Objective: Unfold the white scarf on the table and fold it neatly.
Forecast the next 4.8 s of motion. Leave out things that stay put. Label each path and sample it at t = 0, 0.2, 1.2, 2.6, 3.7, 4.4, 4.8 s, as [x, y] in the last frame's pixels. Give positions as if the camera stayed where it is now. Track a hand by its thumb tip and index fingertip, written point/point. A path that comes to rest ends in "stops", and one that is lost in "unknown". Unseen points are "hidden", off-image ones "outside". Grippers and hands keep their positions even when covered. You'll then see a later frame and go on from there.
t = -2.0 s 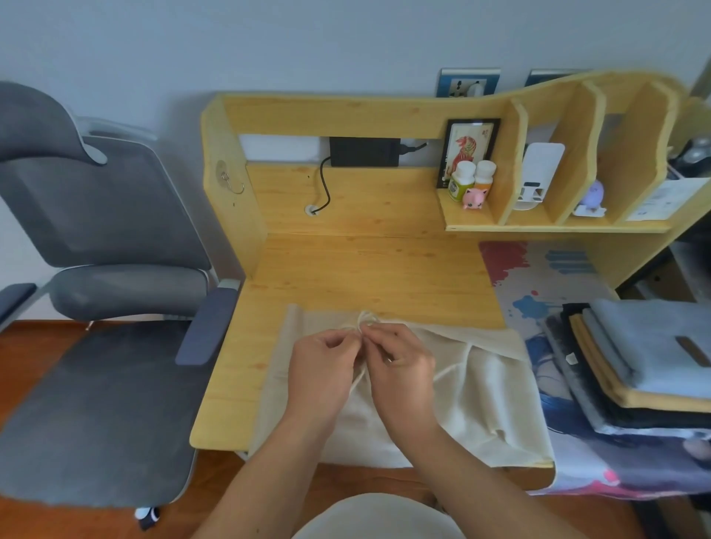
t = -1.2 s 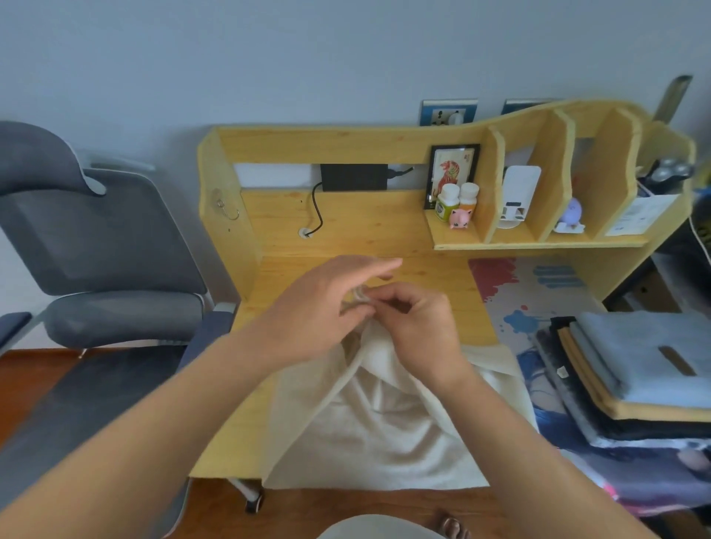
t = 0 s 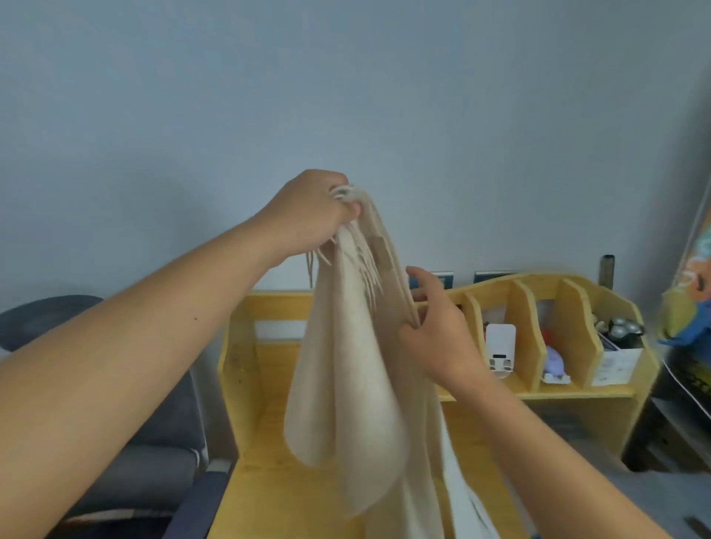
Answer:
white fringed scarf: [372, 383] [348, 357] [296, 338] [278, 307] outside [342, 467] [290, 433]
left hand: [356, 206]/[335, 216] [327, 177]/[324, 181] [284, 126]/[272, 126] [247, 85]/[234, 96] [360, 464]/[365, 434] [308, 355]/[292, 362] [193, 333]/[179, 344]
right hand: [403, 324]/[405, 266] [391, 339]/[392, 304] [308, 295]/[321, 267] [313, 322]/[309, 355] [333, 430]/[341, 449] [378, 454]/[371, 441] [453, 447]/[459, 449]

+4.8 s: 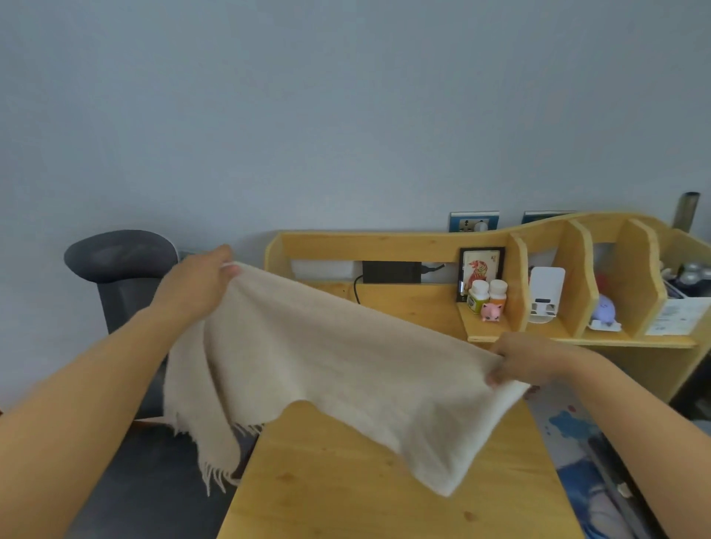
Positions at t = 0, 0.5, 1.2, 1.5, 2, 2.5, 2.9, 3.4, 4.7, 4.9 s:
white fringed scarf: [328, 356] [387, 383] [343, 360] [332, 350] [341, 331] [347, 249] [395, 161] [406, 224] [381, 223] [386, 289]
left hand: [235, 261]/[223, 270] [352, 305]/[350, 285] [376, 243]/[371, 242] [360, 232]/[362, 230] [316, 236]/[301, 236] [293, 74]/[253, 53] outside [305, 35]/[294, 26] outside [298, 127]/[298, 131]
right hand: [487, 380]/[493, 382] [440, 249]/[429, 250] [476, 344]/[456, 366] [450, 299]/[436, 307] [471, 261]/[466, 249] [504, 78]/[491, 71] outside [487, 14]/[486, 34] outside [471, 139]/[465, 143]

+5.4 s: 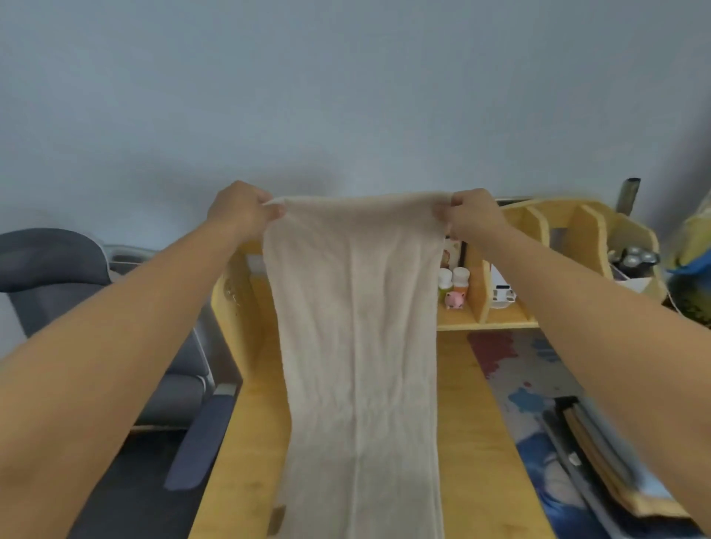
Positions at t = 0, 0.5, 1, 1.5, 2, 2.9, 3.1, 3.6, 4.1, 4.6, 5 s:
white fringed scarf: [358, 367] [357, 480] [363, 482] [364, 462] [359, 425] [359, 442] [361, 440] [362, 441] [363, 449] [362, 459] [364, 456]
left hand: [286, 205]/[273, 207] [278, 503]/[288, 495] outside/[286, 500] [302, 496]/[299, 490] [293, 404]/[277, 392] [307, 527]/[293, 535] [302, 509]/[301, 525] outside [307, 533]/outside [310, 439]/[307, 441] [315, 444]/[310, 443]
right hand: [439, 207]/[441, 220] [432, 487]/[429, 503] [426, 537]/[435, 529] [420, 469]/[416, 476] [427, 417]/[423, 415] [438, 511]/[445, 525] [435, 505]/[438, 513] outside outside [413, 423]/[423, 426] [413, 423]/[433, 415]

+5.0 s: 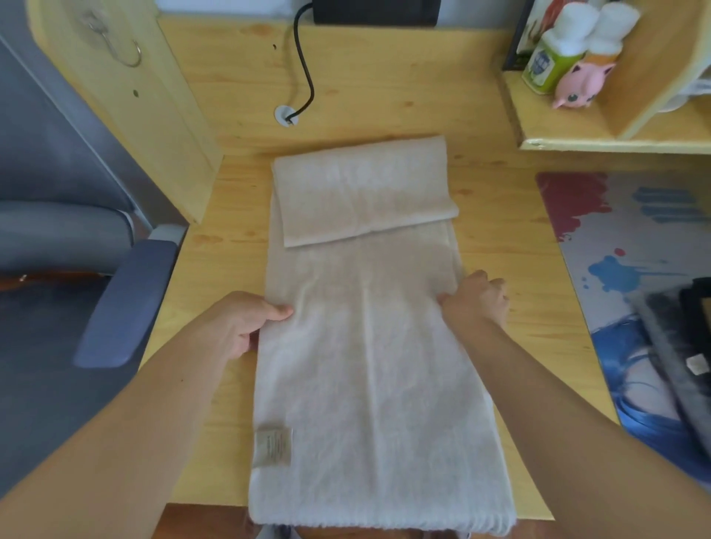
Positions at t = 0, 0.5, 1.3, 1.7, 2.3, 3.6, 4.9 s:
white fringed scarf: [369, 333] [372, 338] [377, 338] [378, 342] [373, 322] [383, 321] [398, 299]
left hand: [298, 317]/[291, 313] [306, 311]/[287, 312] [302, 285]/[286, 296] [295, 385]/[282, 380] [293, 263]/[298, 262] [290, 258]/[284, 252] [380, 306]/[372, 273]
right hand: [445, 295]/[475, 285] [454, 294]/[463, 309] [459, 301]/[457, 307] [470, 375]/[481, 380] [426, 246]/[435, 248] [461, 265]/[466, 256] [407, 259]/[409, 238]

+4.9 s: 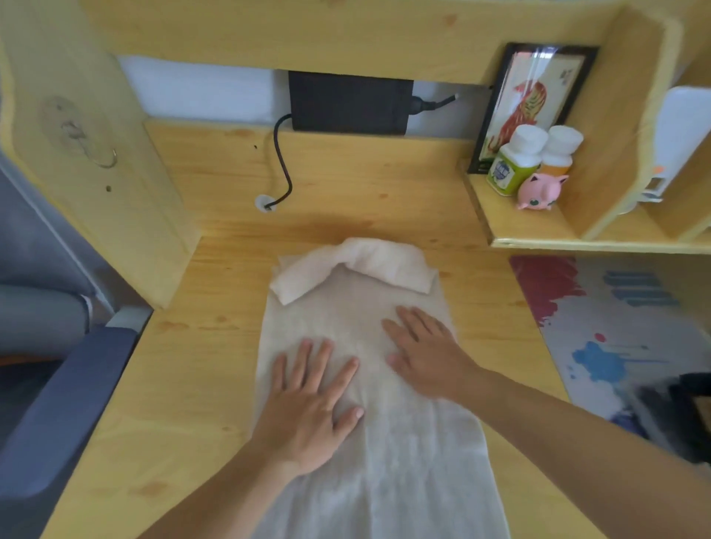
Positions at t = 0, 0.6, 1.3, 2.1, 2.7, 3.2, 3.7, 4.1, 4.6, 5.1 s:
white fringed scarf: [378, 395] [379, 402] [363, 414] [377, 517] [366, 449] [360, 404] [365, 424] [362, 430] [363, 457] [367, 471]
left hand: [358, 405]/[350, 363] [361, 409]/[349, 362] [324, 351]/[310, 323] outside [277, 421]/[280, 432] [271, 359]/[274, 367] [245, 388]/[250, 383] outside outside outside
right hand: [386, 351]/[388, 324] [432, 288]/[439, 270] [383, 215]/[421, 226] [504, 538]/[508, 517] [396, 416]/[402, 382] [435, 371]/[433, 373] [492, 351]/[483, 349] [482, 532]/[472, 538] outside outside

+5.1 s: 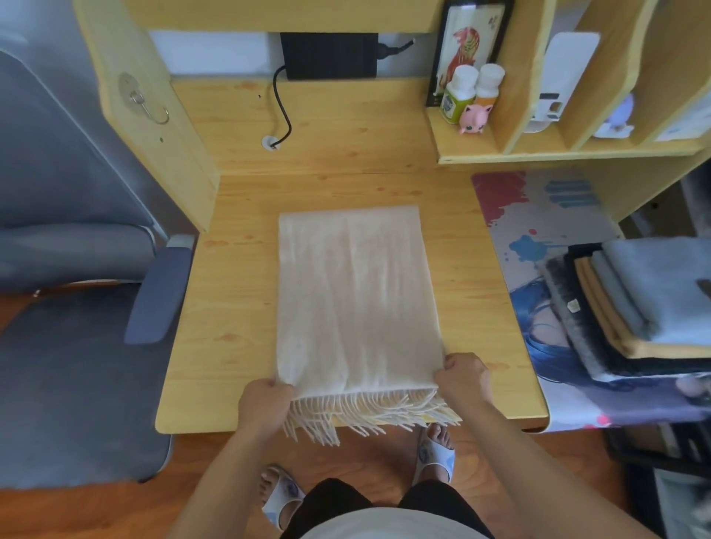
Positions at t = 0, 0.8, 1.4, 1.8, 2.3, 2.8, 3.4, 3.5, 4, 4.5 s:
white fringed scarf: [358, 311] [357, 316] [355, 301] [353, 287] [355, 318] [358, 315] [357, 324] [353, 324] [356, 328] [360, 329]
left hand: [287, 398]/[283, 404] [365, 389]/[355, 350] [315, 240]/[313, 219] [286, 264]/[291, 253] [309, 357]/[309, 341] [355, 372]/[348, 337] [330, 360]/[339, 354] [317, 376]/[322, 357] [349, 380]/[349, 374] [352, 317]/[334, 288]
right hand: [448, 383]/[447, 384] [378, 348]/[384, 324] [374, 236]/[378, 216] [409, 244]/[401, 234] [412, 341]/[402, 331] [411, 337]/[405, 332] [396, 372]/[391, 333] [407, 358]/[394, 342] [414, 361]/[399, 345] [360, 300]/[366, 273]

